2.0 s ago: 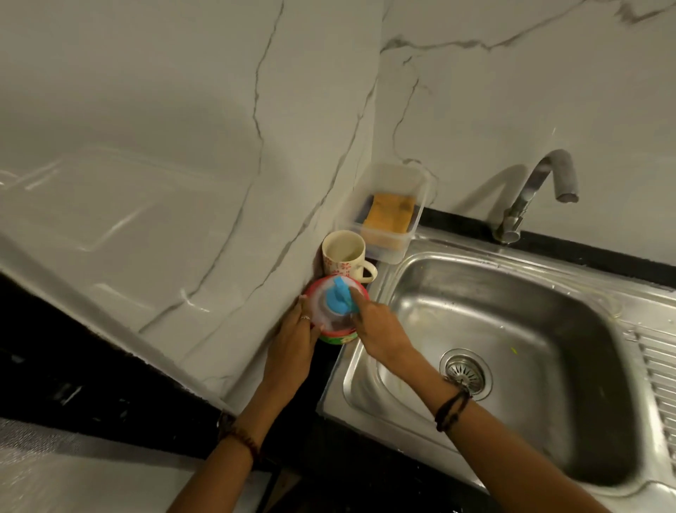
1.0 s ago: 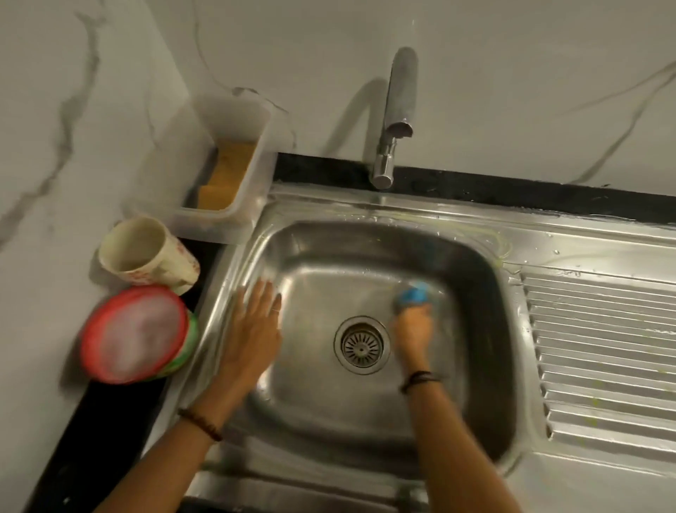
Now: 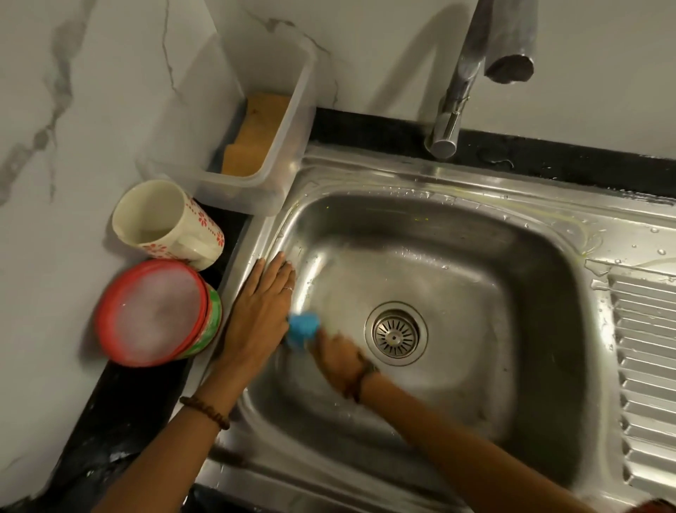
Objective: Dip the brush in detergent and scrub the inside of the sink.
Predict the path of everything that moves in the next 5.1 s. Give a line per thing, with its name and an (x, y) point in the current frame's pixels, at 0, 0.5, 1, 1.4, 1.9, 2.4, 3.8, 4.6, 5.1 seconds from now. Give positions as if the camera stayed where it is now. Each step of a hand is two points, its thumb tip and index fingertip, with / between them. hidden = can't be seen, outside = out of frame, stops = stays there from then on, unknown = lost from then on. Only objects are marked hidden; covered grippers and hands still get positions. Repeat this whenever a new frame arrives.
blue dish brush: (306, 331) (325, 354) (342, 375) (314, 309) (456, 371) (493, 356) (481, 316) (324, 333) (333, 253)

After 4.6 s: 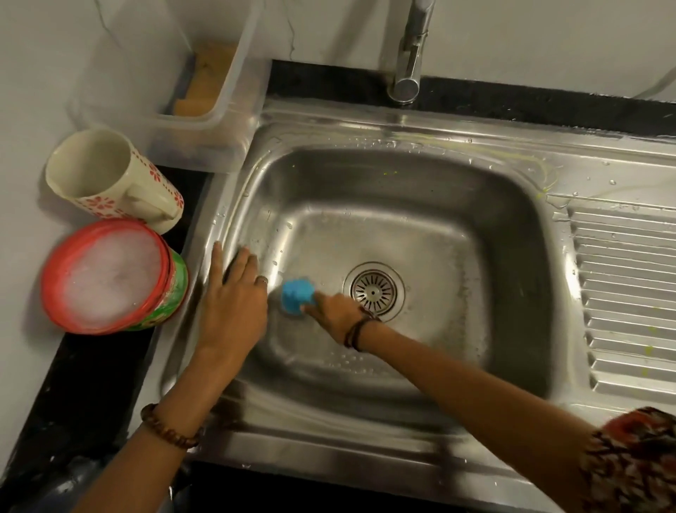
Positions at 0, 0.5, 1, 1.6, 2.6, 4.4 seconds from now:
blue dish brush: (301, 296) (304, 216) (396, 203) (424, 195) (484, 218) (276, 302)
left hand: (253, 296)/(254, 277) (241, 301)/(248, 267) (263, 242)/(258, 193) (257, 247)/(259, 195) (270, 226)/(290, 179) (212, 312)/(222, 257)
right hand: (316, 302)/(326, 299) (309, 226)/(315, 230) (401, 184)/(413, 194) (381, 189)/(388, 192) (433, 210)/(437, 203) (290, 253)/(288, 273)

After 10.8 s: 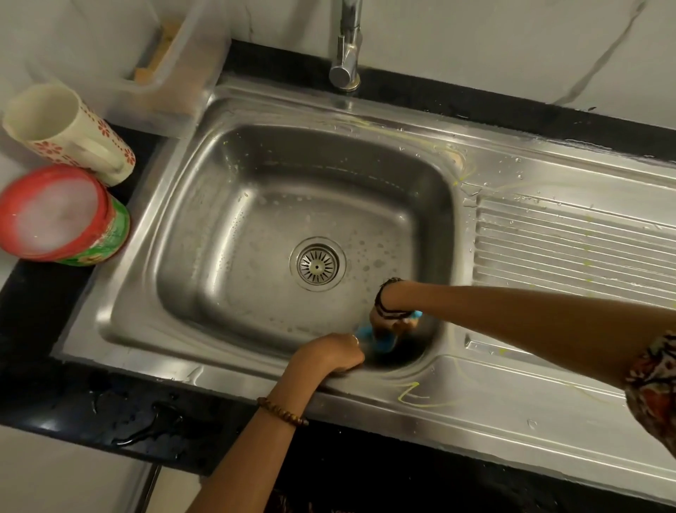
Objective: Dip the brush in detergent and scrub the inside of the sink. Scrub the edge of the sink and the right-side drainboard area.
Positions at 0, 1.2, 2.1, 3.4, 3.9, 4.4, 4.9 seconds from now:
blue dish brush: (380, 334) (409, 220) (11, 199) (207, 108) (241, 84) (300, 112) (410, 119)
clear plastic container with sponges: (137, 61) (137, 61) (137, 61) outside (128, 7) (163, 56) (156, 63)
left hand: (355, 353)/(350, 359) (210, 295)/(206, 305) (157, 296)/(168, 311) (105, 42)/(87, 21) (121, 53)/(109, 40) (155, 105)/(146, 99) (261, 129)/(270, 80)
right hand: (401, 304)/(412, 310) (403, 237)/(397, 224) (12, 203)/(25, 184) (210, 104)/(226, 104) (239, 90)/(257, 92) (282, 116)/(297, 127) (403, 121)/(412, 131)

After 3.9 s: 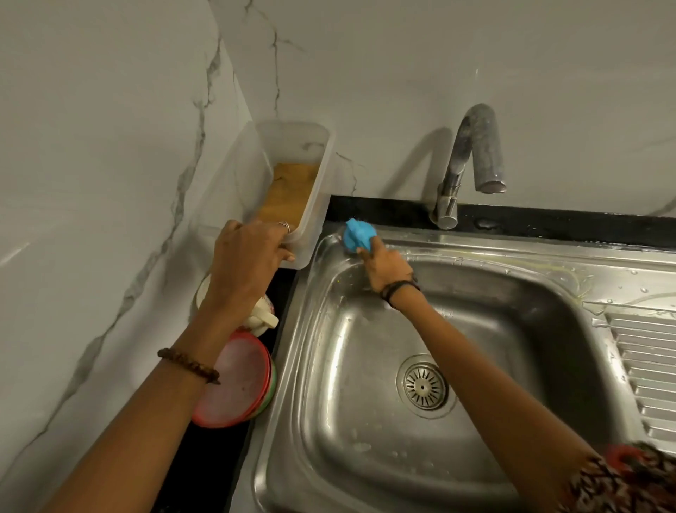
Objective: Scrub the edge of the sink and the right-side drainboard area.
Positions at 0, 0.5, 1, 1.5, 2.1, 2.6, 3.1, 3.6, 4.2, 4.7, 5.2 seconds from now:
blue dish brush: (361, 237) (413, 253) (518, 249) (637, 276) (663, 293) (573, 300) (605, 260) (627, 266) (640, 284) outside outside
clear plastic container with sponges: (272, 194) (285, 216) stops
left hand: (295, 243)/(284, 234) (302, 268)/(294, 264) (382, 272)/(389, 233) (379, 280)/(376, 236) (382, 279)/(378, 237) (407, 282)/(394, 240) (541, 305)/(547, 261) (538, 306)/(547, 263) (538, 301)/(545, 261) (568, 297)/(563, 263) outside
right hand: (363, 244)/(371, 240) (401, 260)/(407, 264) (515, 253)/(519, 257) (619, 275)/(624, 288) (628, 292)/(632, 307) (572, 307)/(577, 313) (598, 268)/(591, 278) (628, 274)/(618, 287) (649, 292)/(631, 300) outside outside

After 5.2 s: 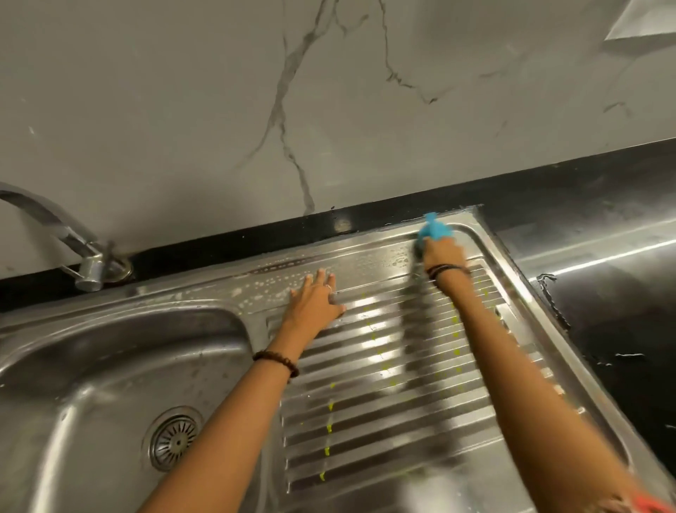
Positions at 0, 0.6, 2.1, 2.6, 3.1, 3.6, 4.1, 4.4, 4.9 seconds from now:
blue dish brush: (435, 232) (368, 249) outside outside (229, 313) (230, 325) (241, 394) (248, 407) (270, 429)
left hand: (344, 302)/(331, 268) (343, 303)/(332, 267) outside outside (220, 491)/(194, 435) (288, 510)/(284, 482) outside/(267, 490) outside/(271, 503) outside/(254, 459)
right hand: (429, 236)/(433, 244) (369, 253)/(373, 262) outside outside (231, 325)/(233, 294) (241, 335)/(226, 308) (255, 394)/(232, 358) (276, 433)/(255, 384) (300, 481)/(287, 424)

